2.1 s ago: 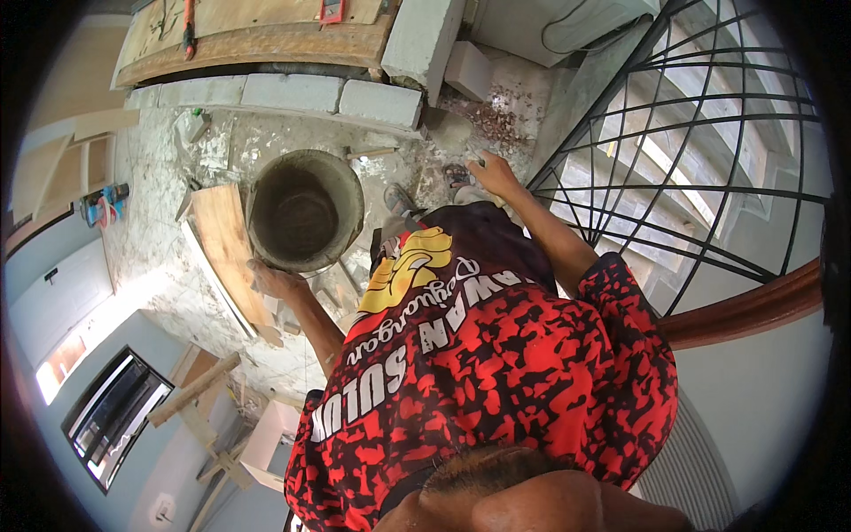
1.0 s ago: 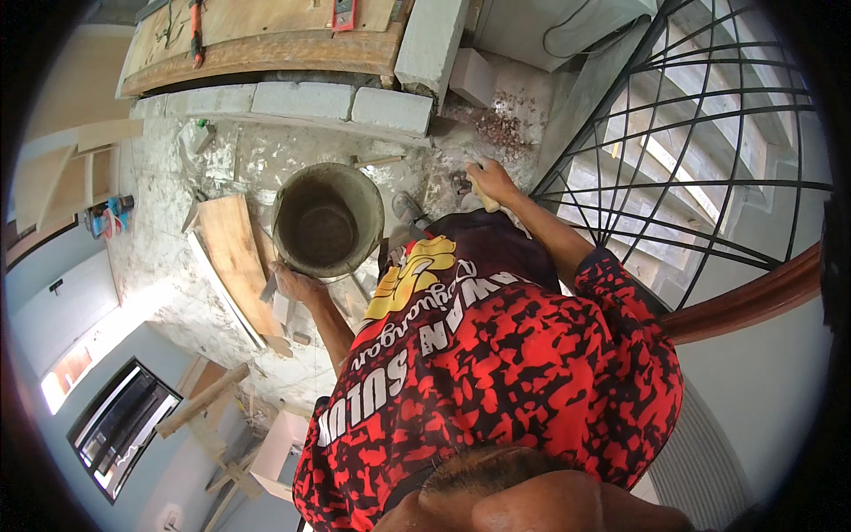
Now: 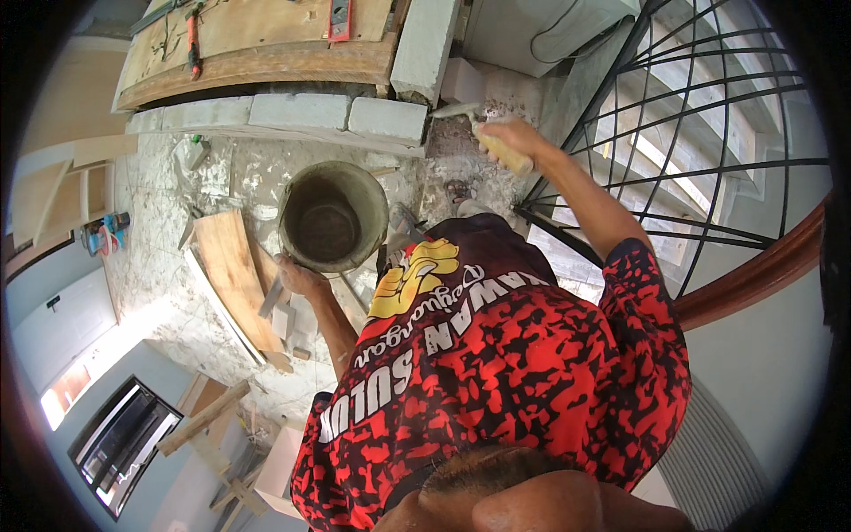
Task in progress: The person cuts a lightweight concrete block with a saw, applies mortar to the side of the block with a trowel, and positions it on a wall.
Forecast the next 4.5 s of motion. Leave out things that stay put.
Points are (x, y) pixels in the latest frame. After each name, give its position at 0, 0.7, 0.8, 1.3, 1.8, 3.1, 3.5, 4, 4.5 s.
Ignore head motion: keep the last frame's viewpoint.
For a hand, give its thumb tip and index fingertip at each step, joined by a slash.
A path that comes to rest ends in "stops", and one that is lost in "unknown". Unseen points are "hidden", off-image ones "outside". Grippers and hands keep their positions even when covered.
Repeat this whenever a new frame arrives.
steel trowel with wooden handle: (479, 125) (468, 160) (464, 159) (479, 158) (454, 161) (448, 187) (459, 175) (473, 157) (475, 134)
left hand: (276, 257)/(292, 243) (277, 264)/(291, 250) (275, 264)/(289, 252) (278, 258)/(290, 245) (282, 264)/(287, 255) (263, 243)/(279, 235) (267, 240)/(279, 229) (277, 235)/(292, 225) (271, 243)/(284, 230)
right hand: (480, 127)/(481, 139) (473, 173)/(471, 175) (467, 168)/(465, 171) (491, 167)/(483, 177) (457, 174)/(463, 169) (452, 202)/(460, 186) (460, 192)/(464, 182) (485, 181)/(490, 164) (511, 171)/(506, 148)

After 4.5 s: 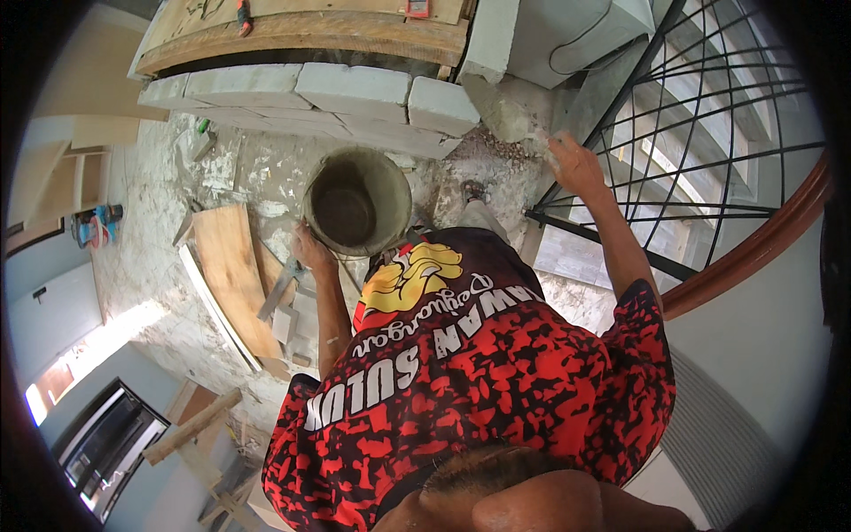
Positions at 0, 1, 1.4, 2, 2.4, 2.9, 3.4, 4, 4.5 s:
round mortar bucket: (358, 202) (358, 196) (365, 200) (371, 191) (368, 190) (354, 190) (341, 197) (332, 186) (330, 182)
steel trowel with wooden handle: (519, 125) (500, 117) (501, 112) (490, 128) (479, 139) (383, 185) (366, 182) (380, 172) (363, 154)
left hand: (295, 223)/(310, 211) (299, 220)/(314, 208) (306, 220)/(319, 207) (312, 218)/(324, 205) (308, 224)/(320, 209) (296, 229)/(309, 211) (284, 243)/(294, 225) (278, 223)/(288, 206) (276, 210)/(290, 196)
right hand: (551, 162)/(548, 140) (534, 139)/(523, 119) (540, 127)/(523, 109) (530, 149)/(518, 129) (518, 157)/(504, 133) (412, 177)/(407, 171) (395, 175)/(398, 176) (405, 171)/(415, 162) (401, 153)/(396, 142)

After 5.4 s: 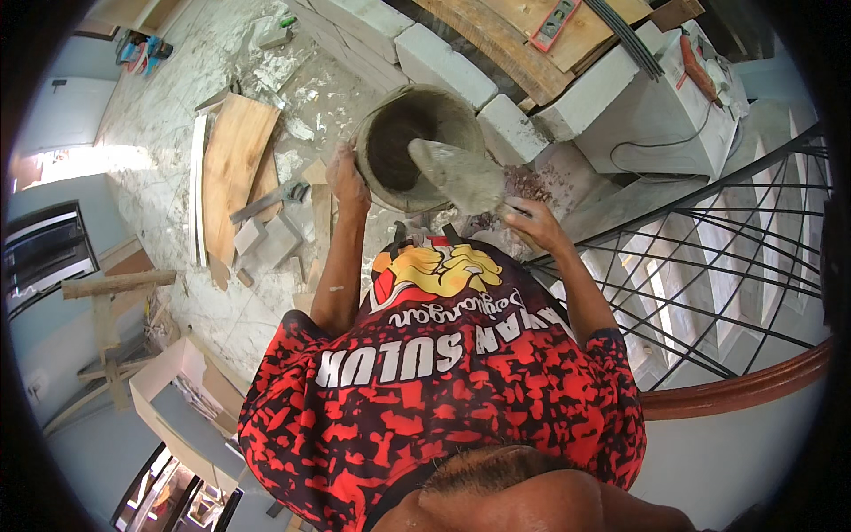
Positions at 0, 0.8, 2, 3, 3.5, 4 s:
round mortar bucket: (419, 148) (416, 173) (421, 168) (414, 165) (413, 162) (411, 157)
steel trowel with wooden handle: (476, 186) (551, 177) (551, 182) (543, 182) (536, 183) (521, 216)
left hand: (340, 143)/(359, 136) (344, 170)/(362, 162) (350, 153)/(368, 149) (343, 150)/(362, 145) (342, 146)/(361, 141) (340, 143)/(359, 140)
right hand: (508, 218)/(501, 204) (561, 222)/(563, 200) (560, 218)/(564, 194) (549, 226)/(553, 201) (551, 227)/(552, 202) (530, 251)/(536, 224)

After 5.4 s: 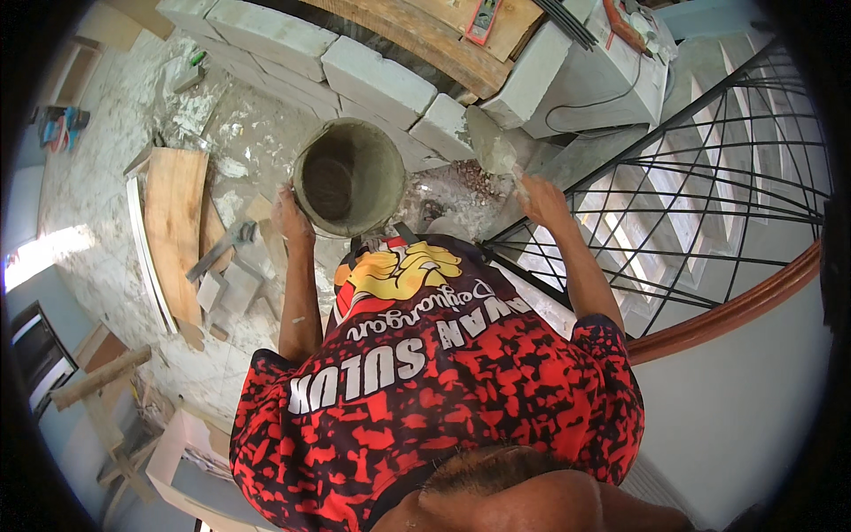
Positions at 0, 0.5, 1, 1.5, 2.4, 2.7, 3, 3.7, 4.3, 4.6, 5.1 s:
round mortar bucket: (350, 177) (362, 185) (374, 179) (368, 183) (345, 167) (344, 177) (342, 176) (366, 158) (412, 157) (389, 173) (379, 179)
steel trowel with wooden handle: (504, 160) (499, 162) (477, 174) (386, 176) (382, 169) (386, 188) (382, 192) (405, 136) (413, 186) (477, 181) (515, 164)
left hand: (280, 187)/(297, 177) (294, 201)/(307, 190) (305, 203)/(316, 190) (298, 212)/(308, 193) (276, 191)/(289, 178) (273, 206)/(287, 187) (269, 208)/(285, 189) (306, 165)/(315, 154) (349, 156)/(354, 149) (311, 190)/(324, 177) (307, 200)/(320, 184)
right hand: (520, 195)/(522, 175) (524, 199)/(522, 180) (513, 211)/(508, 189) (412, 210)/(401, 187) (423, 198)/(402, 176) (429, 210)/(407, 190) (426, 208)/(403, 195) (450, 150)/(434, 134) (449, 216)/(437, 187) (493, 223)/(494, 199) (521, 191)/(515, 178)

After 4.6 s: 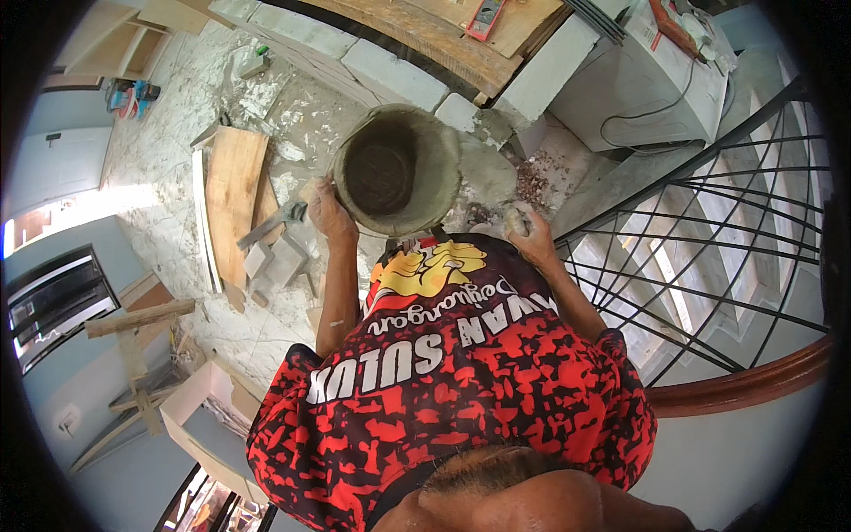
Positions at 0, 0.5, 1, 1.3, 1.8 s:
steel trowel with wooden handle: (496, 185) (538, 170) (536, 175) (563, 175) (548, 167)
right hand: (508, 231)/(513, 205) (539, 200)/(539, 185) (535, 212)/(544, 193) (566, 208)/(568, 192) (543, 203)/(552, 185)

